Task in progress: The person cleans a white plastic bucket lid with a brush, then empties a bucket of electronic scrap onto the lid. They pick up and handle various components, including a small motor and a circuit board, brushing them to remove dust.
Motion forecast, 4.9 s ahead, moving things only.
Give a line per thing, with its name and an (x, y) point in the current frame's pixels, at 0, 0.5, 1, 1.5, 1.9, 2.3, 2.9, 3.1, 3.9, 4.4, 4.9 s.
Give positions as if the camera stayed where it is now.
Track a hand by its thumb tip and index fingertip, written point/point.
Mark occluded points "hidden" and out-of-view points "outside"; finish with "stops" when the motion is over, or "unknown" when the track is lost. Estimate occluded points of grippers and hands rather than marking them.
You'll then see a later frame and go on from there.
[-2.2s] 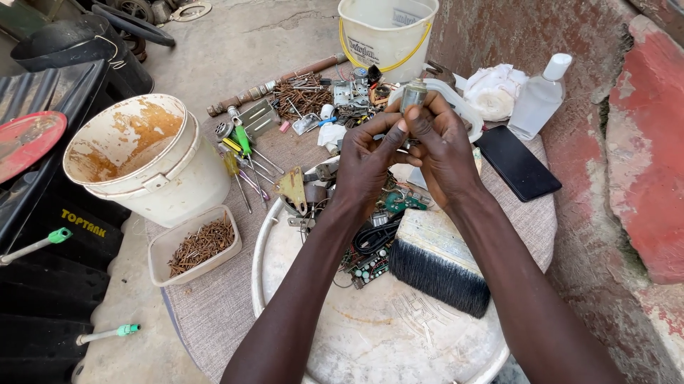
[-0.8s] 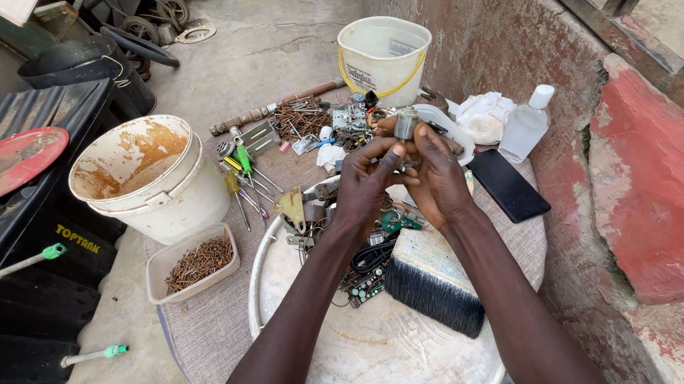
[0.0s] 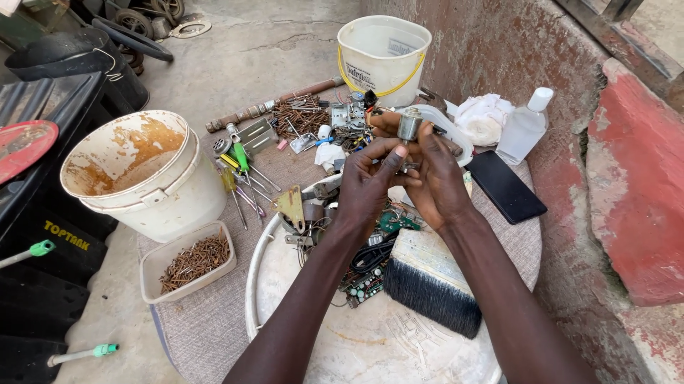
small cylindrical metal part: (409, 128) (411, 128) (410, 129) (415, 134) (413, 141) (415, 154) (432, 160) (431, 150) hidden hidden hidden
left hand: (408, 147)/(419, 144) (408, 147)/(422, 146) (411, 148)/(424, 147) (412, 154)/(426, 150) (408, 154)/(411, 154) (412, 163)/(413, 158) (419, 167)/(414, 181) (410, 154)/(414, 177) (425, 201)/(423, 186) (436, 222)/(436, 195) (422, 208)/(418, 190)
right hand: (426, 119)/(385, 114) (425, 123)/(396, 120) (427, 116)/(390, 115) (422, 124)/(390, 126) (423, 126)/(398, 133) (427, 124)/(412, 138) (441, 127)/(428, 156) (443, 112)/(428, 144) (386, 60)/(384, 59) (401, 56)/(394, 63) (361, 150)/(349, 134)

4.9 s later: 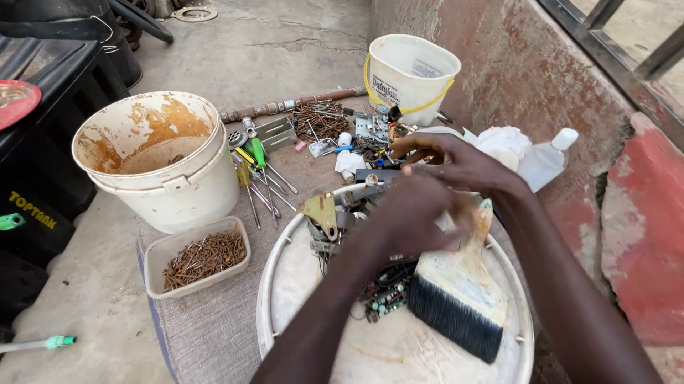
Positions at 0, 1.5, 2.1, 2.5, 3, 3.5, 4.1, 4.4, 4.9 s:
metal latch rod with mounting plate: (361, 193) (379, 174) (359, 131) (338, 126) (391, 135) (402, 126) (413, 135) (419, 138) (417, 140)
left hand: (465, 234)/(458, 214) (362, 185)/(372, 167) (340, 124)/(361, 116) (344, 138)/(350, 114) (384, 145)/(402, 126) (405, 141)/(407, 124) (428, 155)/(427, 139) (435, 160)/(432, 148) (431, 157)/(427, 138)
right hand: (405, 168)/(390, 149) (396, 192)/(394, 150) (390, 198)/(393, 176) (394, 183)/(401, 141) (424, 154)/(417, 162) (433, 146)/(418, 160) (437, 156)/(428, 164) (438, 159)/(429, 170) (429, 158)/(411, 170)

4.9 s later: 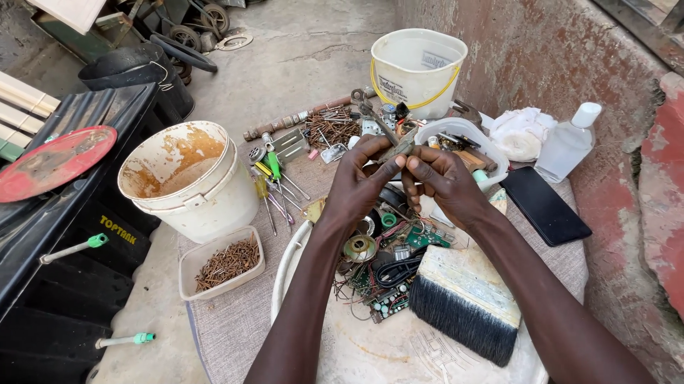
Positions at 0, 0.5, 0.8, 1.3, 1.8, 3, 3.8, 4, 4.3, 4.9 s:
metal latch rod with mounting plate: (394, 142) (399, 139) (395, 140) (401, 142) (428, 134) (415, 146) (402, 140) stops
left hand: (406, 157)/(405, 139) (391, 150)/(398, 151) (386, 149)/(394, 158) (391, 151)/(398, 158) (417, 164)/(417, 125) (417, 163)/(415, 139) (404, 154)/(402, 130) (399, 150)/(402, 134) (394, 145)/(406, 128) (396, 155)/(391, 153)
right hand: (408, 158)/(393, 171) (420, 150)/(418, 178) (413, 152)/(413, 178) (416, 148)/(417, 176) (429, 150)/(409, 164) (422, 165)/(405, 151) (415, 161)/(402, 164) (412, 160)/(400, 165) (413, 167)/(411, 174) (409, 163)/(409, 166)

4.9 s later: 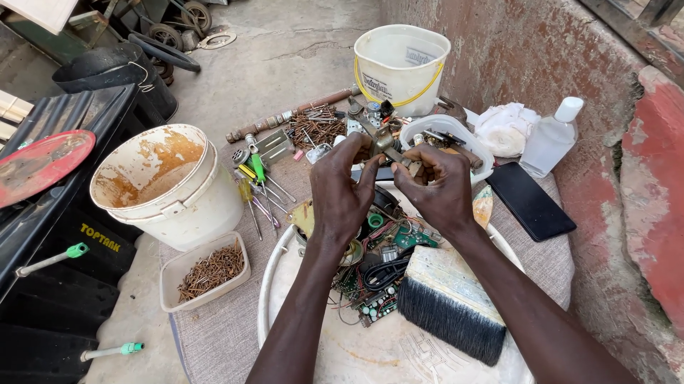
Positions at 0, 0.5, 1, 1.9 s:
metal latch rod with mounting plate: (383, 142) (373, 137) (364, 134) (409, 29)
left hand: (381, 154)/(376, 151) (366, 149)/(363, 141) (365, 146)/(360, 133) (345, 201)/(353, 187)
right hand: (394, 161)/(395, 164) (387, 168)/(393, 141) (392, 156)/(392, 141) (421, 32)/(424, 35)

